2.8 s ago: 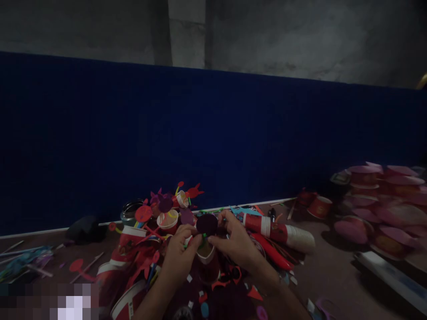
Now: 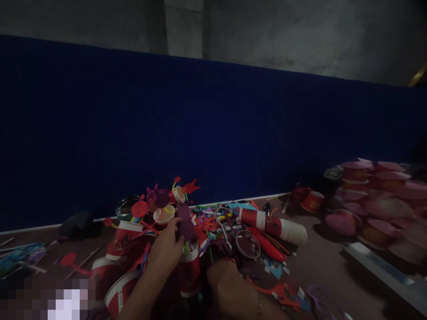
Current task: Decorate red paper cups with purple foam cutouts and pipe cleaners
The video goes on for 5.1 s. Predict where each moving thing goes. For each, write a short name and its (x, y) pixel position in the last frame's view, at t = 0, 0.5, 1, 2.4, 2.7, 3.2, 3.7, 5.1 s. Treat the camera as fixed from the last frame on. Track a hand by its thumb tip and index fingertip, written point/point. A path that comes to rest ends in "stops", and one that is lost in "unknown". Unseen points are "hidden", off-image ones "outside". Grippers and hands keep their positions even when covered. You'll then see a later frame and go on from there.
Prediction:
red paper cup with purple foam circle and pipe cleaners: (189, 271) (188, 272) (191, 281) stops
thin roll of white tape: (248, 244) (248, 244) (248, 244) (231, 229) (222, 219) (215, 228) (211, 226) (229, 236)
left hand: (179, 236)/(182, 221) (176, 231)/(184, 217) (190, 233)/(199, 223) (208, 232)/(207, 241) (205, 231)/(205, 235) (209, 239)/(212, 222) (208, 240)/(211, 237) (193, 223)/(199, 224)
right hand: (216, 291)/(214, 290) (208, 291)/(205, 279) (218, 275)/(207, 264) (234, 237)/(234, 238) (225, 224)/(225, 228) (219, 233)/(219, 238) (216, 236)/(215, 240) (233, 239)/(230, 241)

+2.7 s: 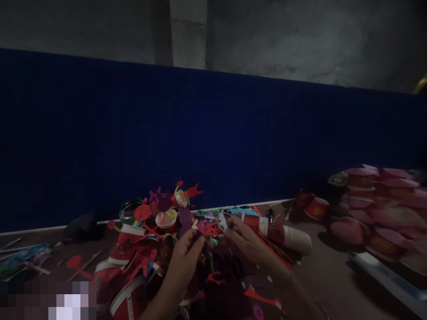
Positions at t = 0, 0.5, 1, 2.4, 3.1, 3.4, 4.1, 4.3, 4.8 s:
thin roll of white tape: (224, 224) (217, 233) (213, 231) (231, 242) hidden hidden (249, 253) stops
left hand: (207, 236)/(207, 240) (211, 244)/(213, 227) (210, 245)/(212, 242) (195, 227)/(201, 228) (209, 237)/(208, 241) (209, 237)/(209, 239) (201, 232)/(201, 226) (204, 237)/(203, 230) (205, 241)/(203, 234)
right hand: (226, 230)/(227, 233) (220, 238)/(220, 244) (217, 241)/(216, 245) (235, 245)/(231, 247) (216, 237)/(216, 237) (214, 234)/(211, 237) (209, 247)/(210, 253) (209, 248)/(210, 253) (215, 250)/(212, 255)

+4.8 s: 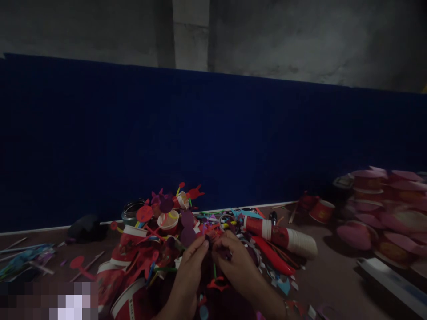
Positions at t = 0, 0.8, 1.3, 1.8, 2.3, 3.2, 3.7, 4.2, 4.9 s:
red paper cup with purple foam circle and pipe cleaners: (191, 288) (191, 288) (191, 288) (191, 288) (191, 288) (191, 288) (191, 288) (181, 278) (185, 283)
small purple foam cutout: (209, 243) (213, 243) (214, 245) (212, 243) (212, 247) (197, 231) (190, 225) (196, 226) (198, 225)
left hand: (206, 243)/(205, 236) (207, 244)/(206, 237) (215, 242)/(213, 249) (209, 239)/(210, 243) (210, 243)/(210, 245) (199, 232)/(198, 232) (188, 227)/(190, 225) (174, 232)/(179, 214) (183, 238)/(184, 212)
right hand: (217, 253)/(214, 258) (215, 251)/(213, 251) (215, 248)/(219, 258) (216, 245)/(212, 253) (215, 247)/(215, 257) (227, 232)/(220, 229) (197, 227)/(193, 227) (199, 223)/(199, 226) (201, 222)/(200, 224)

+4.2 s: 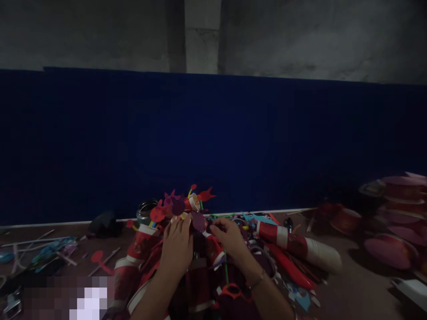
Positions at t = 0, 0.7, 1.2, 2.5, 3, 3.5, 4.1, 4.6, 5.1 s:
red paper cup with purple foam circle and pipe cleaners: (199, 283) (203, 288) (205, 293) (197, 287) (198, 286) (205, 300) stops
thin roll of white tape: (266, 262) (266, 262) (266, 262) (266, 262) (266, 262) (266, 262) (257, 254) (252, 249) (235, 239)
left hand: (186, 234)/(190, 216) (196, 240)/(196, 214) (199, 242)/(196, 216) (190, 235)/(190, 214) (188, 237)/(193, 220) (199, 233)/(203, 223) (230, 255)/(231, 257) (225, 250)/(225, 252) (226, 264)/(231, 238)
right hand: (211, 226)/(211, 229) (213, 226)/(212, 227) (210, 231)/(207, 231) (226, 243)/(221, 243) outside unknown

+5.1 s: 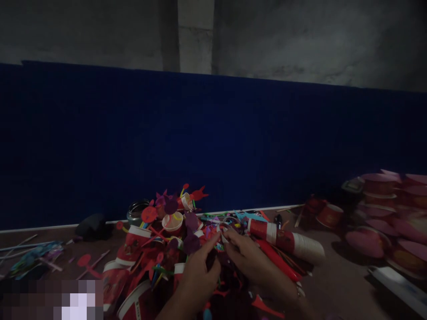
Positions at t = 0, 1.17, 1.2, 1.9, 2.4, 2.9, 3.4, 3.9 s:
small purple foam cutout: hidden hidden hidden (204, 246) (203, 245) (209, 245) stops
left hand: (216, 261)/(222, 236) (217, 251)/(219, 254) (216, 250)/(218, 254) (196, 227)/(216, 243) (197, 228)/(214, 241) (197, 237)/(201, 220) (206, 241)/(204, 225) (207, 237)/(206, 245)
right hand: (227, 244)/(222, 248) (222, 248)/(235, 263) (222, 246)/(235, 262) (223, 232)/(215, 246) (219, 237)/(223, 246) (223, 236)/(225, 246) (216, 248)/(225, 235) (214, 247)/(220, 254)

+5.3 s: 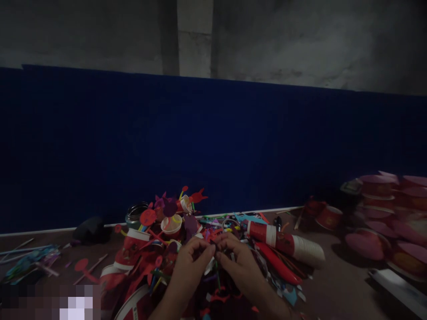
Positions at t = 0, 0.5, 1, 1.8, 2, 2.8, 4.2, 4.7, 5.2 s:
left hand: (214, 244)/(211, 256) (208, 241)/(207, 253) (211, 246)/(211, 258) (212, 245)/(212, 257) (212, 246)/(212, 259) (211, 253)/(213, 261) (206, 249)/(200, 230) (207, 251)/(202, 231) (207, 252)/(203, 232)
right hand: (215, 251)/(216, 258) (214, 247)/(216, 259) (214, 247)/(215, 261) (215, 248)/(214, 260) (215, 248)/(217, 259) (230, 249)/(219, 240) (216, 240)/(219, 242) (217, 241)/(220, 244) (215, 247)/(216, 242)

